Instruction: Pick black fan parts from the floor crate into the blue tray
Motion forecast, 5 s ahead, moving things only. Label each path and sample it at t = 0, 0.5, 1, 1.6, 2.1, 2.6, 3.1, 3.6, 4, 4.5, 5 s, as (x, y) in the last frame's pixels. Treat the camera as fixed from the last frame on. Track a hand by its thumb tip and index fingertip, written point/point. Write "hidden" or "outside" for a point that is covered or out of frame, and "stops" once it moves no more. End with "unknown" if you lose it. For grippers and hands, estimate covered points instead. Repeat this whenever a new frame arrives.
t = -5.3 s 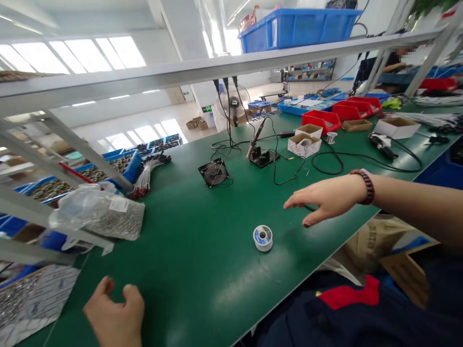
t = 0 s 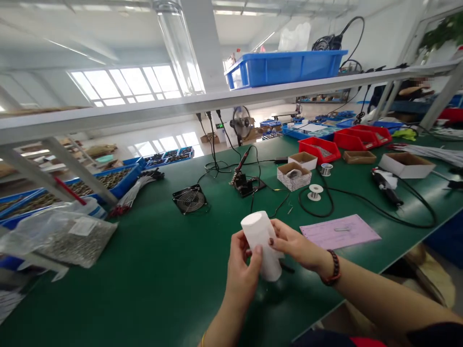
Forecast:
white tissue roll: (261, 245) (244, 279) (135, 298) (133, 282) (134, 287) (131, 287) (75, 307) (85, 306) (99, 296) (98, 296) (113, 292)
white tissue sheet: hidden hidden (243, 242) (225, 225) (211, 214) (225, 218) (194, 270) (154, 221) (165, 270) (183, 241) (154, 261)
left hand: (259, 243)/(253, 234) (234, 259)/(236, 253) (130, 286)/(129, 280) (134, 271)/(128, 270) (132, 275)/(131, 275) (129, 275)/(126, 276) (76, 296)/(59, 309) (90, 295)/(68, 305) (102, 285)/(82, 292) (93, 288)/(83, 299) (110, 284)/(98, 287)
right hand: (272, 236)/(262, 229) (308, 212)/(309, 217) (234, 215)/(236, 217) (232, 226)/(229, 223) (213, 218)/(211, 218) (233, 219)/(232, 222) (201, 259)/(199, 262) (148, 231)/(152, 222) (169, 269)/(169, 264) (193, 241)/(188, 245) unknown

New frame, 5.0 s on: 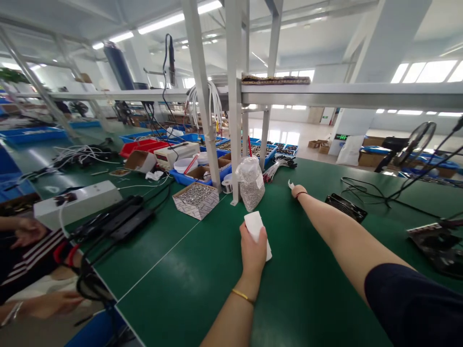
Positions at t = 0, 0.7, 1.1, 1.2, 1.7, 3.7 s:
white tissue roll: (258, 235) (229, 222) (211, 222) (191, 223) (154, 232) (151, 230)
white tissue sheet: (285, 235) (246, 226) (293, 306) (305, 292) hidden outside
left hand: (260, 228)/(249, 221) (233, 218)/(220, 217) (212, 216)/(202, 216) (194, 216)/(183, 215) (153, 224)/(143, 231) (147, 225)/(140, 228)

